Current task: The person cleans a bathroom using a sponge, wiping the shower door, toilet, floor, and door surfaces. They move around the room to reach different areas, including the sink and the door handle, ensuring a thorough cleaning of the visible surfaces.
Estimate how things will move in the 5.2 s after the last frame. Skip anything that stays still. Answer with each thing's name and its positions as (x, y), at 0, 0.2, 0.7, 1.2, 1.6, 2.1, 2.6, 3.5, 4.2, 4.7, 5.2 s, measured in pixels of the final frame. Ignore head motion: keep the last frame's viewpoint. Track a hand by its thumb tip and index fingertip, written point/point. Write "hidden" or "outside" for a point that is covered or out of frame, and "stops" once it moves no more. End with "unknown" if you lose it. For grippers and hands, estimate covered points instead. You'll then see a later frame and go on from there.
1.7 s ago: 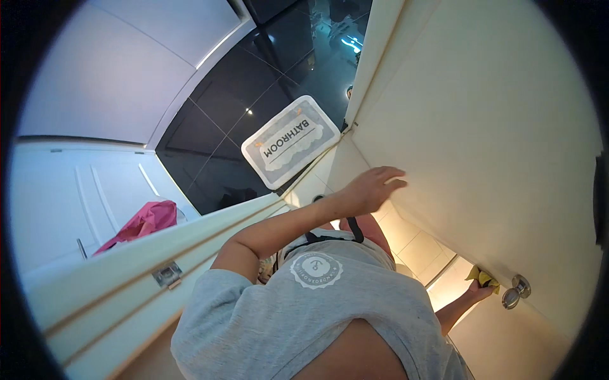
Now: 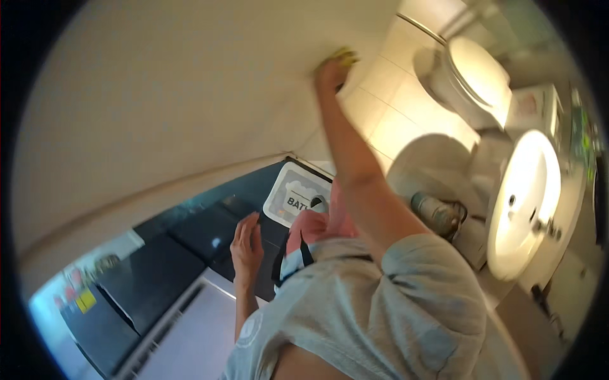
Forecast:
yellow and dark grey cleaning cloth: (344, 59) (317, 97) (410, 165) (420, 162) (359, 99) (388, 180) (376, 152) (412, 85) (398, 118) (390, 168) (412, 180)
left hand: (259, 223)/(259, 213) (278, 215)/(282, 208) (336, 182)/(340, 177) (319, 161)/(320, 154) (312, 153)/(312, 148) (336, 160)/(337, 154) (348, 175)/(349, 172) (411, 117)/(410, 113) (411, 126)/(410, 122) (406, 158)/(407, 153) (375, 198)/(378, 193)
right hand: (345, 48)/(343, 57) (318, 100)/(325, 99) (411, 165)/(412, 167) (408, 153)/(417, 153) (352, 112)/(349, 104) (375, 186)/(380, 182) (380, 157)/(386, 151) (399, 84)/(410, 81) (392, 123)/(393, 122) (390, 172)/(392, 173) (413, 181)/(418, 179)

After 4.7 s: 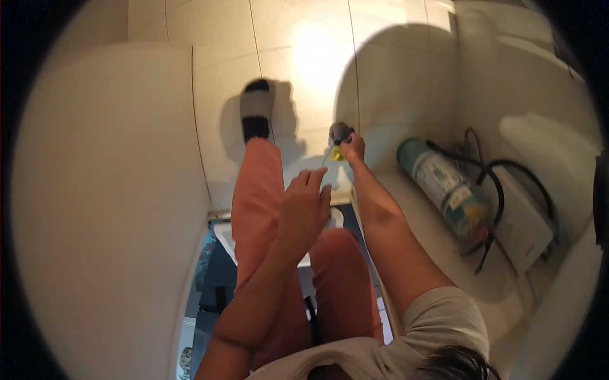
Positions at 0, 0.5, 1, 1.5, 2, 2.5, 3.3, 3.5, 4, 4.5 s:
yellow and dark grey cleaning cloth: (340, 138) (384, 137) (378, 143) (374, 160) (399, 159) (374, 121) (331, 168) (329, 169) (225, 200) (335, 186)
left hand: (332, 194)/(329, 176) (325, 270)/(325, 260) (308, 266)/(308, 255) (303, 275)/(304, 264) (286, 280)/(285, 267) (294, 283)/(292, 269) (283, 288)/(284, 279) (287, 298)/(290, 288) (307, 311)/(308, 301) (318, 308)/(319, 300)
right hand: (343, 145)/(348, 142) (386, 139)/(393, 131) (362, 143)/(372, 139) (369, 172)/(370, 165) (401, 175)/(404, 171) (364, 140)/(375, 129) (333, 179)/(338, 172) (317, 180)/(321, 173) (230, 217)/(230, 209) (334, 192)/(336, 189)

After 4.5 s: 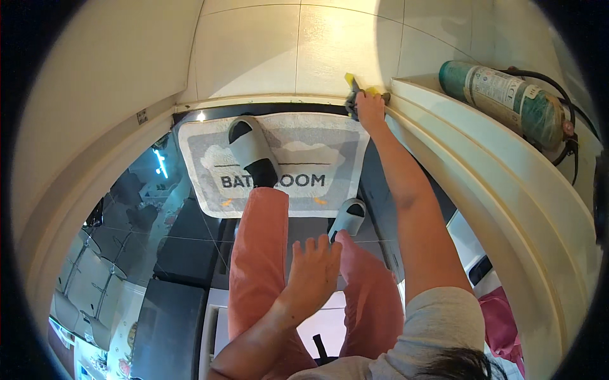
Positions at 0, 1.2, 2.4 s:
yellow and dark grey cleaning cloth: (360, 96) (443, 113) hidden
left hand: (329, 267)/(334, 249) (335, 252)/(337, 238) outside
right hand: (357, 103)/(359, 101) (423, 152)/(428, 140) unknown

